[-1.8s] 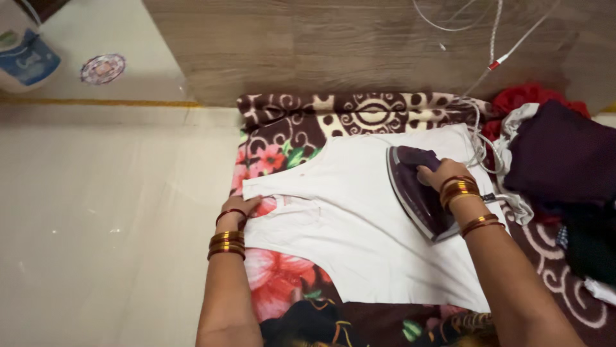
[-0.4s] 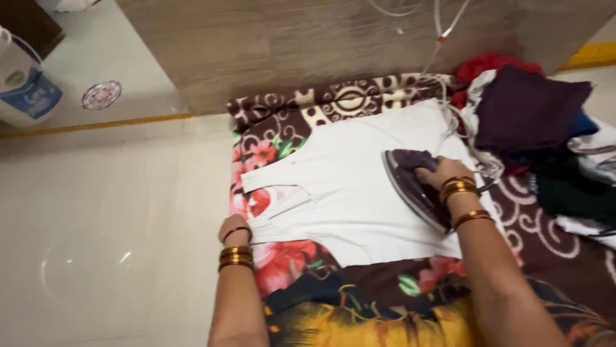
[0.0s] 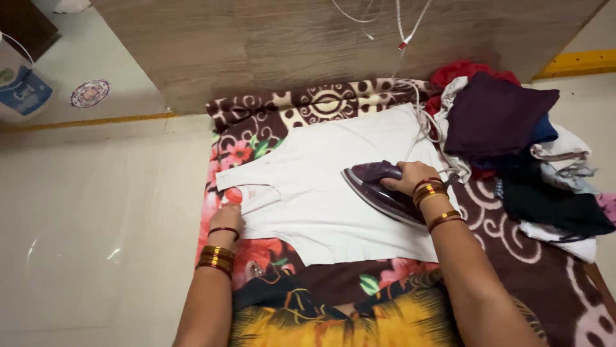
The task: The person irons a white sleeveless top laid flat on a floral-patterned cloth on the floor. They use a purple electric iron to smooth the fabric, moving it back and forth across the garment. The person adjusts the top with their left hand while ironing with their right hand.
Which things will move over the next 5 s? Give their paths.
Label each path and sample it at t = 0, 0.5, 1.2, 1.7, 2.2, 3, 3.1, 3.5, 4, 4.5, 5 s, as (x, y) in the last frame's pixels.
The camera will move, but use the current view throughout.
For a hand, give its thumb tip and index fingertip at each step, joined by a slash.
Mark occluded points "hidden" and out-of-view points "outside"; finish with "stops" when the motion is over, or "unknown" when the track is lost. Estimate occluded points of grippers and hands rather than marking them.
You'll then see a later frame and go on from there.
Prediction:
purple electric iron: (383, 190) (385, 196) (385, 204) (379, 204) (373, 223) (421, 220) (426, 219) (433, 203) (432, 194) (425, 189) (425, 197)
left hand: (238, 217)/(236, 212) (313, 264)/(311, 247) (318, 248)/(317, 249) (319, 252)/(319, 252) (319, 252)/(321, 252) (318, 270)/(311, 255) (320, 270)/(313, 255) (352, 269)/(348, 254) (349, 260)/(349, 261) (349, 258)/(348, 258) (346, 263)/(346, 265)
right hand: (381, 184)/(399, 170) (383, 192)/(400, 182) (380, 196)/(400, 186) (377, 198)/(399, 190) (374, 221)/(393, 209) (420, 212)/(449, 206) (425, 210)/(454, 207) (432, 193)/(462, 187) (432, 183)/(463, 183) (423, 171)/(451, 177) (423, 189)/(451, 186)

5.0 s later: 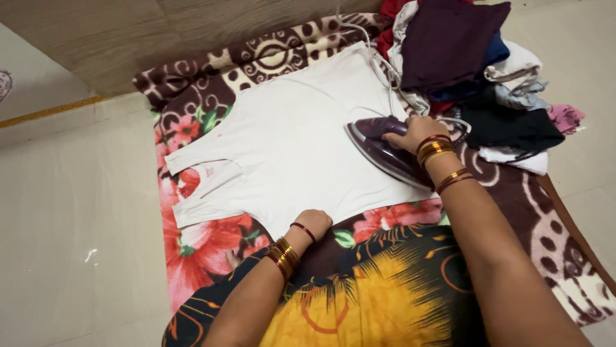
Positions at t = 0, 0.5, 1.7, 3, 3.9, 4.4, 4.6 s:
purple electric iron: (387, 147) (390, 157) (420, 176) (401, 131) (396, 124) (380, 144) (371, 130)
left hand: (322, 226)/(322, 227) (379, 219)/(384, 208) (406, 225)/(407, 221) (355, 229)/(366, 209) stops
right hand: (384, 139)/(412, 131) (390, 154)/(411, 139) (426, 177)/(440, 157) (394, 117)/(424, 112) (390, 108)/(420, 109) (377, 136)/(402, 125) (366, 119)/(392, 111)

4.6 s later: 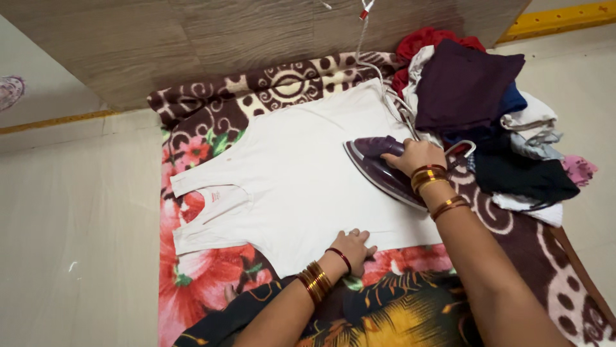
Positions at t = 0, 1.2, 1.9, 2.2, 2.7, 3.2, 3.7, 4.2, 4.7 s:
purple electric iron: (386, 169) (368, 117) (359, 151) (353, 151) (340, 130) (326, 129) (320, 155) (306, 138) (294, 130)
left hand: (360, 269)/(373, 250) (361, 267)/(364, 252) (353, 251)/(361, 243) (284, 231)/(292, 204) (271, 255)/(266, 205) stops
right hand: (382, 158)/(409, 151) (363, 91)/(383, 98) (356, 138)/(378, 132) (349, 139)/(371, 132) (336, 114)/(359, 114) (319, 107)/(342, 108) (313, 144)/(336, 138) (295, 121)/(319, 121) (282, 113)/(305, 118)

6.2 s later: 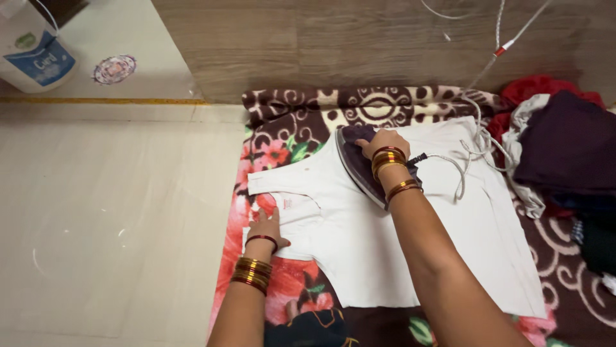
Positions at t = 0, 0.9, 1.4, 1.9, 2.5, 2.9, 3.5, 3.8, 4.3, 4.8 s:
purple electric iron: (363, 162) (377, 194) (369, 188) (368, 184) (336, 173) (309, 173) (283, 173) (296, 171) (337, 173) (347, 166)
white sleeveless top: (388, 213) (388, 213) (388, 208) (386, 207) stops
left hand: (288, 246)/(274, 207) (282, 229)/(270, 209) (256, 183)/(241, 179) (249, 177)/(246, 180) (248, 176)/(247, 177) (237, 176)/(250, 180) (232, 181)/(242, 186) (240, 179)/(246, 178) (255, 178)/(249, 186) (250, 184)/(249, 189)
right hand: (355, 143)/(380, 150) (371, 182)/(393, 178) (363, 176)/(385, 166) (368, 175)/(388, 159) (332, 167)/(354, 152) (304, 170)/(323, 154) (276, 170)/(294, 152) (288, 167)/(308, 152) (332, 166)/(354, 153) (339, 155)/(367, 146)

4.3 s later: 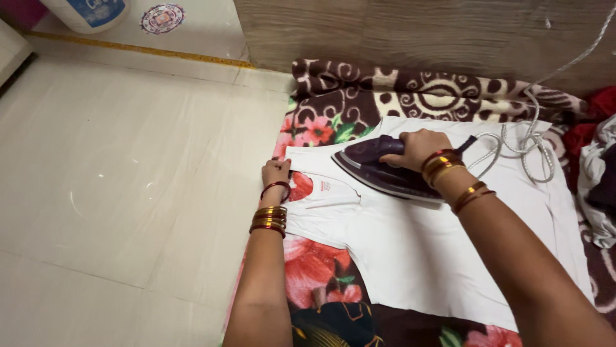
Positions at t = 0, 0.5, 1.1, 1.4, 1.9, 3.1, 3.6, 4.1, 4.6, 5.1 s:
purple electric iron: (385, 169) (397, 163) (403, 153) (425, 168) (452, 200) (442, 253) (395, 249) (364, 247) (326, 241) (306, 234)
white sleeveless top: (431, 215) (430, 215) (431, 218) (434, 218) (439, 224) (437, 232) (433, 232) stops
left hand: (289, 159)/(282, 165) (284, 164)/(281, 169) (283, 165)/(280, 170) (281, 167)/(277, 171) (281, 178)/(274, 191) (271, 218)/(266, 220) (270, 217)/(267, 220) (270, 216)/(266, 223) (264, 209)/(267, 219) (243, 207)/(251, 221)
right hand: (381, 161)/(407, 149) (391, 149)/(424, 143) (398, 130)/(426, 139) (421, 146)/(451, 155) (448, 178)/(480, 189) (448, 252)/(477, 239) (396, 251)/(423, 233) (360, 250)/(388, 231) (322, 241)/(350, 224) (294, 231)/(321, 214)

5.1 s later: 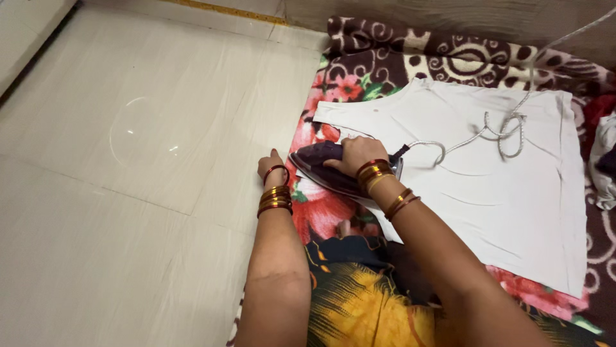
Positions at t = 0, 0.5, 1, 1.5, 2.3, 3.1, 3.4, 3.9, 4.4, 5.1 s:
purple electric iron: (334, 169) (347, 170) (401, 186) (426, 193) (437, 162) (437, 156) (433, 179) (428, 211) (429, 237) (451, 258)
white sleeveless top: (446, 171) (446, 171) (448, 172) (448, 169) (449, 167) (452, 170) (449, 174) (451, 180) (458, 184) (458, 184)
left hand: (274, 150)/(280, 165) (291, 153)/(292, 163) (304, 162)/(289, 164) (298, 166)/(291, 167) (295, 169)/(285, 168) (295, 170)/(287, 167) (295, 164)/(287, 160) (325, 185)/(320, 176) (333, 195)/(328, 182) (328, 190)/(330, 182)
right hand: (324, 165)/(349, 153) (341, 166)/(366, 155) (400, 182)/(426, 172) (429, 190)/(458, 178) (437, 146)/(469, 149) (435, 141)/(462, 150) (429, 166)/(457, 169) (426, 202)/(456, 201) (429, 238)/(453, 226) (454, 266)/(472, 246)

